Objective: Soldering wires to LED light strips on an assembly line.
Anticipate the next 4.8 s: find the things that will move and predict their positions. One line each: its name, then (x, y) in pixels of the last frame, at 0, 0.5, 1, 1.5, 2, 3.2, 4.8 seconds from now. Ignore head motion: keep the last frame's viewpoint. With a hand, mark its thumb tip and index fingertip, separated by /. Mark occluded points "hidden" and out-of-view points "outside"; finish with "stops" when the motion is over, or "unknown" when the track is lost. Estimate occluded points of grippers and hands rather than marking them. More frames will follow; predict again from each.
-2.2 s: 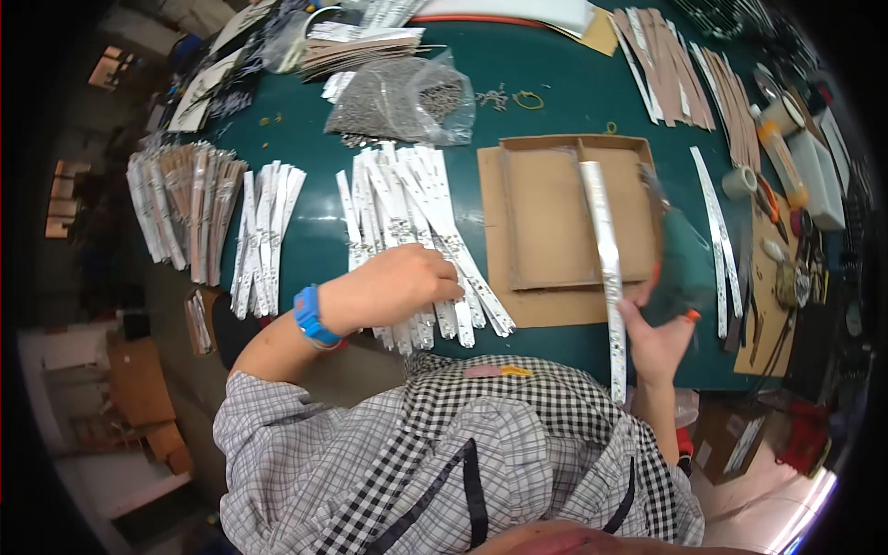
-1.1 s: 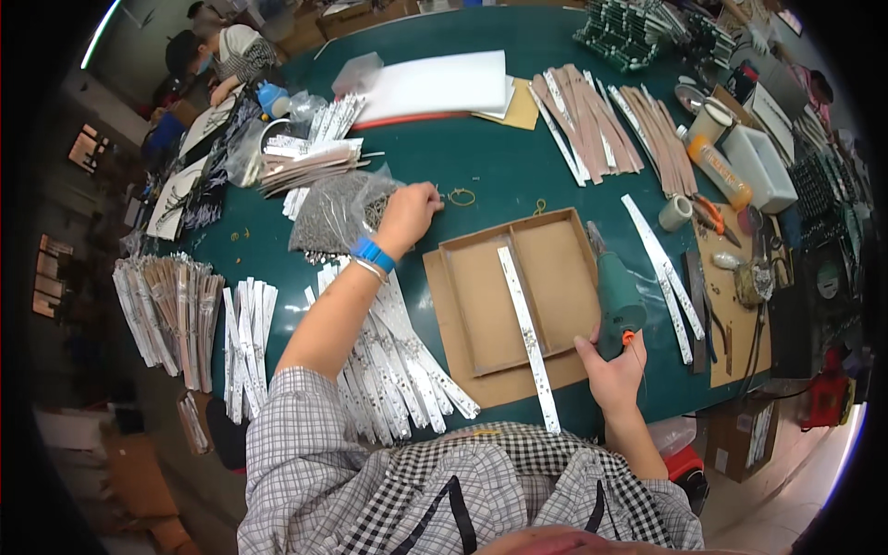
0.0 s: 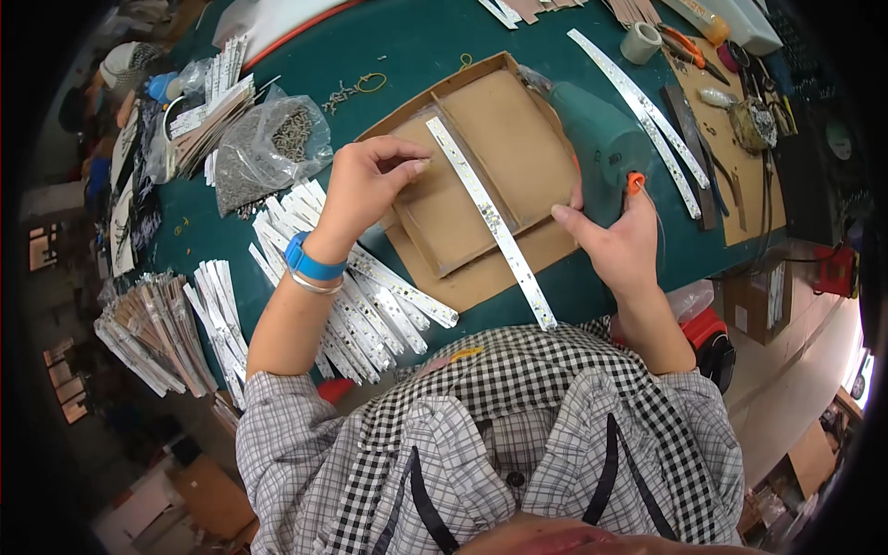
green soldering gun: (597, 136) (523, 124) (525, 133) (523, 137) (518, 134) (574, 147) (633, 208)
tiny wire component: (429, 158) (481, 195) (483, 198) (488, 197) (455, 189) (476, 211) (485, 205)
left hand: (419, 165)/(423, 150) (470, 202)/(477, 184) (471, 203)/(481, 191) (475, 208)/(478, 191) (450, 200)/(448, 189) (461, 214)/(463, 205) (474, 210)/(475, 199)
right hand: (557, 210)/(578, 180) (495, 197)/(507, 161) (498, 199)/(505, 174) (499, 211)/(510, 158) (495, 203)/(510, 151) (542, 208)/(553, 182) (611, 283)/(615, 233)

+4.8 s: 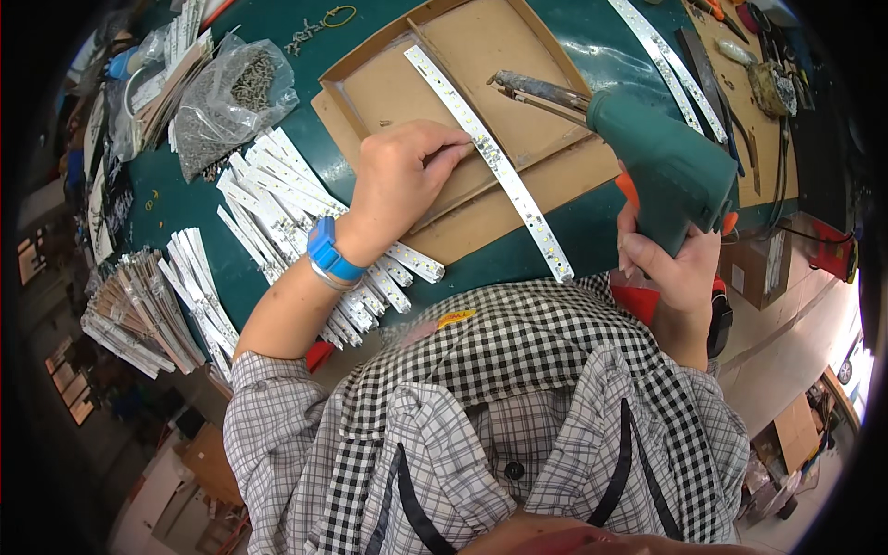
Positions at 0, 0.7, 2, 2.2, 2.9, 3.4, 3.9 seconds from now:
green soldering gun: (652, 155) (641, 178) (666, 163) (706, 142) (743, 98) (689, 79) (655, 110)
white LED strip: (495, 158) (495, 158) (495, 158) (495, 158) (504, 150) (311, 225) hidden
white LED strip: (667, 72) (667, 72) (667, 72) (667, 72) (667, 72) (620, 29) (537, 102)
left hand: (461, 149)/(462, 137) (460, 152)/(462, 142) (463, 150)/(465, 139) (463, 150)/(464, 139) (517, 225)/(548, 204) (347, 266)/(368, 247) (355, 187)/(361, 168)
right hand: (624, 241)/(630, 182) (623, 259)/(622, 204) (650, 246)/(644, 177) (682, 232)/(668, 147) (710, 126)/(742, 105) (693, 120)/(712, 84) (593, 178)/(614, 141)

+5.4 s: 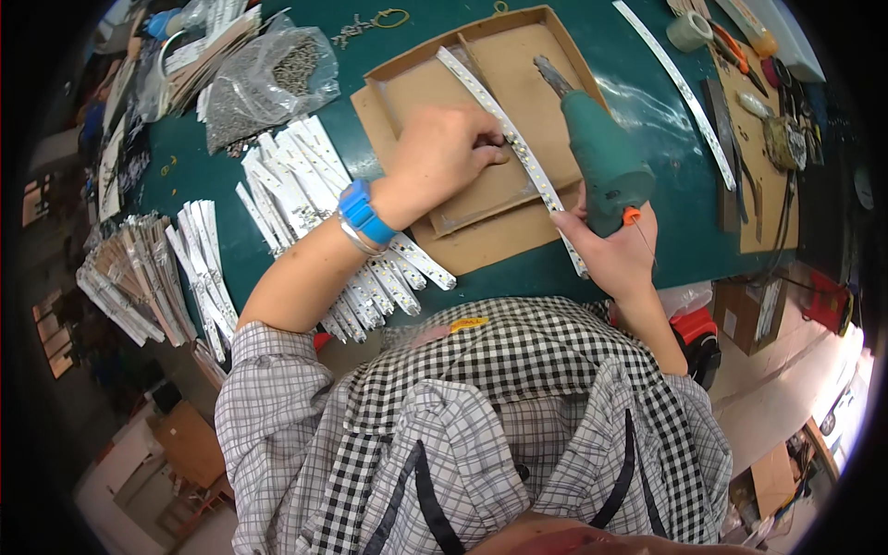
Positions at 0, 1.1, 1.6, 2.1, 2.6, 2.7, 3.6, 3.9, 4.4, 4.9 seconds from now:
green soldering gun: (601, 153) (599, 133) (589, 148) (587, 152) (576, 158) (576, 155) (646, 185) (646, 184) (772, 164) (715, 109)
tiny wire component: (505, 147) (540, 210) (515, 186) (490, 148) (492, 151) (492, 150) (495, 150) (495, 151) (493, 152) hidden
left hand: (496, 151)/(492, 138) (535, 213)/(539, 201) (500, 186)/(505, 174) (473, 147)/(478, 137) (477, 153)/(482, 141) (478, 154)/(484, 143) (482, 149)/(483, 144) (482, 149)/(482, 144) (477, 152)/(477, 140) (537, 247)/(557, 228)
right hand: (557, 215)/(584, 171) (549, 203)/(570, 174) (541, 206)/(562, 163) (543, 212)/(567, 159) (539, 218)/(569, 152) (539, 215)/(567, 154) (616, 263)/(621, 219) (618, 262)/(623, 223) (708, 197)/(733, 154) (719, 151)/(736, 113)

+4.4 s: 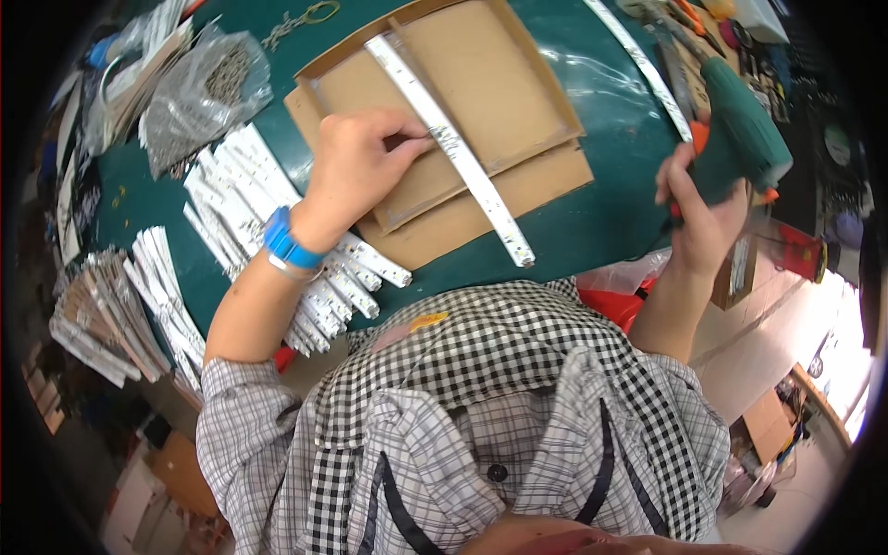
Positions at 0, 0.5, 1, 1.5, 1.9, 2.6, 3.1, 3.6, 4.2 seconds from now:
green soldering gun: (738, 125) (671, 72) (660, 73) (709, 110) (553, 119) (543, 129) (538, 128) (536, 97) (527, 100)
white LED strip: (452, 146) (450, 141) (301, 238) hidden hidden hidden hidden hidden hidden
white LED strip: (647, 67) (647, 67) (601, 15) (581, 86) (450, 139) (446, 144) (449, 147) (466, 150) (466, 150)
tiny wire component: hidden hidden hidden hidden hidden (419, 125) (422, 128) (477, 158) (486, 173)
left hand: (417, 140)/(416, 128) (491, 233)/(510, 210) (351, 296)/(357, 283) (315, 192)/(321, 161) outside (403, 122)/(404, 120) (409, 128)/(409, 126) (464, 148)/(464, 144) (474, 179)/(474, 163)
right hand: (670, 162)/(695, 116) (678, 113)/(694, 74) (672, 106)/(681, 67) (635, 162)/(667, 108) (513, 187)/(524, 163) (499, 194)/(518, 160) (496, 194)/(518, 148) (498, 171)/(512, 131) (492, 172)/(507, 130)

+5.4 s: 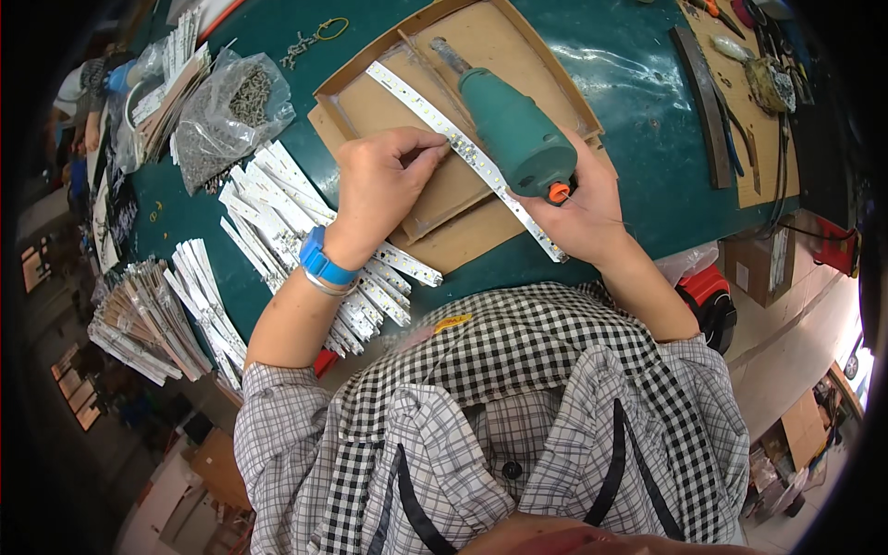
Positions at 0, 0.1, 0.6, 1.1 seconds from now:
green soldering gun: (513, 132) (515, 129) (517, 128) (594, 111)
right hand: (514, 188)/(518, 124) (509, 190)/(520, 133) (509, 190)/(523, 135) (552, 192)/(558, 135)

